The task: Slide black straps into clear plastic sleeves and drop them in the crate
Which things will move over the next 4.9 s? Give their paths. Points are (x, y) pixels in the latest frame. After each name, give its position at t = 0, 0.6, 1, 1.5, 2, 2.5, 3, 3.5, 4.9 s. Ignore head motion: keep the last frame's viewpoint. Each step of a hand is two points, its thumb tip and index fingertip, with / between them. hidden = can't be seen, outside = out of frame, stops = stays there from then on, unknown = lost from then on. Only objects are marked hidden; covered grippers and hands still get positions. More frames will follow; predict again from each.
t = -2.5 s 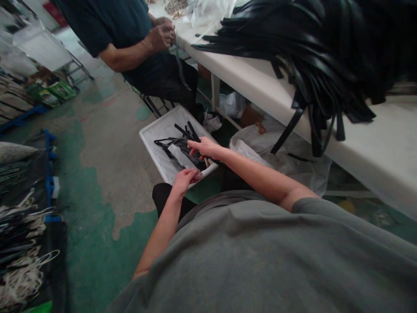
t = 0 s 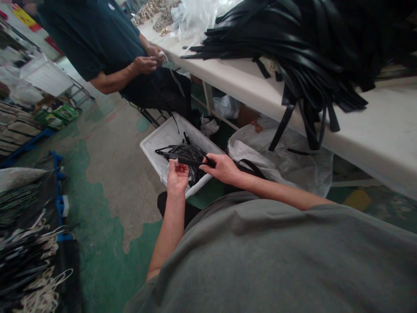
bunch of black straps: (210, 162) (206, 160) (204, 163) (204, 166) (201, 167) (207, 171) (210, 172) (207, 168) (236, 182)
black strap: (190, 163) (190, 161) (196, 166) (198, 169) (197, 173) (199, 175) (200, 176) (202, 174) (182, 180)
clear plastic sleeve: (168, 171) (175, 160) (186, 166) (181, 167) (179, 170) (184, 173) (186, 173) (190, 170) (188, 185)
left hand: (171, 160)/(175, 162) (175, 159)/(176, 158) (192, 166)/(192, 165) (194, 169)/(192, 174) (193, 172)/(191, 176) (193, 173)/(191, 177) (191, 172)/(190, 173) (196, 170)/(196, 171) (155, 151)/(156, 147)
right hand: (201, 167)/(205, 165) (200, 166)/(203, 165) (199, 166)/(201, 168) (201, 173)/(207, 176) (200, 174)/(206, 178) (203, 179)/(210, 183) (205, 178)/(211, 183) (204, 174)/(210, 180) (227, 193)/(228, 197)

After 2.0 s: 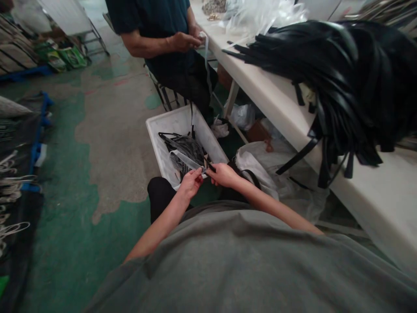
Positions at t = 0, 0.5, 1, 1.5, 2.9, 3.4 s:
bunch of black straps: (211, 167) (216, 173) (219, 175) (218, 170) (245, 194) (246, 142)
black strap: (205, 171) (206, 173) (207, 174) (210, 174) (191, 173) (230, 187)
clear plastic sleeve: (188, 162) (191, 166) (192, 167) (199, 165) (195, 180) (229, 198)
left hand: (201, 168)/(198, 171) (200, 169)/(196, 172) (198, 168)/(197, 168) (206, 168)/(204, 169) (171, 135)/(173, 131) (214, 180)/(217, 179)
right hand: (208, 173)/(212, 179) (210, 179)/(215, 185) (212, 179)/(216, 185) (212, 175)/(216, 182) (235, 202)/(232, 205) (229, 151)/(221, 150)

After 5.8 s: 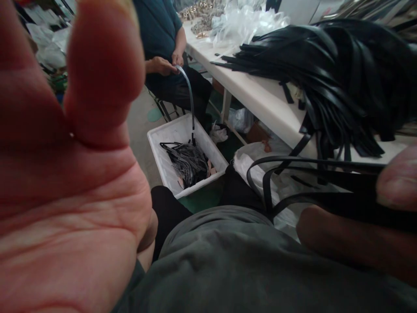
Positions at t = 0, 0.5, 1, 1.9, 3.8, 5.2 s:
bunch of black straps: hidden hidden (287, 149) (236, 186) (239, 154) (205, 153)
black strap: hidden hidden hidden (219, 183) (234, 148) (193, 155)
clear plastic sleeve: hidden hidden hidden hidden (232, 168) (199, 173)

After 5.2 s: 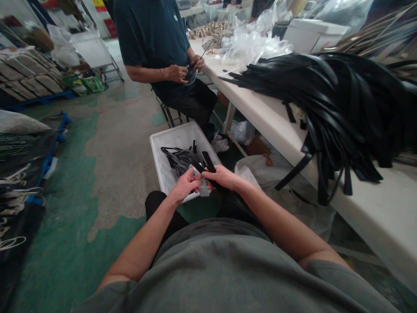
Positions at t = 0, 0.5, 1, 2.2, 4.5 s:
bunch of black straps: (209, 163) (218, 153) (210, 151) (219, 158) hidden
black strap: (197, 164) (206, 149) (201, 148) (207, 156) (205, 172)
clear plastic sleeve: (201, 183) (213, 181) (210, 183) (199, 188) (198, 173)
left hand: (204, 182)/(203, 172) (215, 195)/(215, 193) (219, 200)/(217, 205) (203, 177)/(203, 182) (203, 177)/(201, 176)
right hand: (201, 175)/(200, 179) (207, 160)/(204, 163) (205, 160)/(203, 162) (210, 166)/(208, 172) (214, 184)/(209, 171)

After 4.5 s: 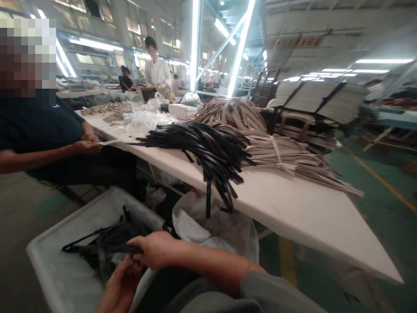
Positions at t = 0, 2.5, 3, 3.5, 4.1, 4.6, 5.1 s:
bunch of black straps: hidden hidden hidden (172, 251) (139, 251) (187, 220) (175, 237)
black strap: (127, 250) hidden (147, 251) (108, 308) (136, 305) (164, 269) (118, 252)
clear plastic sleeve: (121, 257) hidden (144, 254) outside (139, 312) (161, 294) (105, 247)

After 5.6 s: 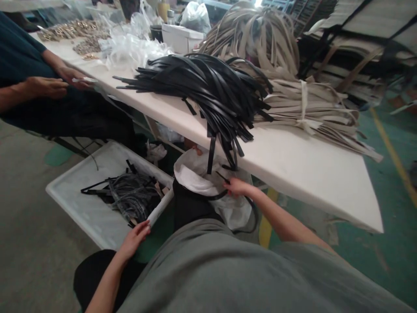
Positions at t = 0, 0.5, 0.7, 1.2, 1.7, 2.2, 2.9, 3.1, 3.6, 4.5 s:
bunch of black straps: (225, 181) (219, 188) (216, 192) (224, 195) (214, 195) (200, 187) (204, 173) (172, 176) (133, 175) (134, 217)
clear plastic sleeve: hidden hidden hidden hidden (201, 193) (180, 206) (184, 192) (169, 204) (135, 215) (99, 227)
left hand: (150, 226)/(149, 223) (159, 232)/(159, 226) (160, 231)/(161, 226) (160, 225)/(161, 219) (187, 197)/(199, 204) (181, 199)/(183, 203) (182, 199)/(184, 200) (163, 200)/(169, 192) (144, 235)/(148, 230) (101, 219)/(104, 221)
right hand: (222, 185)/(226, 193) (218, 180)/(220, 180) (212, 182)/(214, 180) (230, 192)/(225, 186) (206, 200)/(211, 205) (189, 191)/(191, 200) (187, 185)/(192, 191) (159, 187)/(166, 191) (128, 187)/(133, 189) (132, 227)/(145, 238)

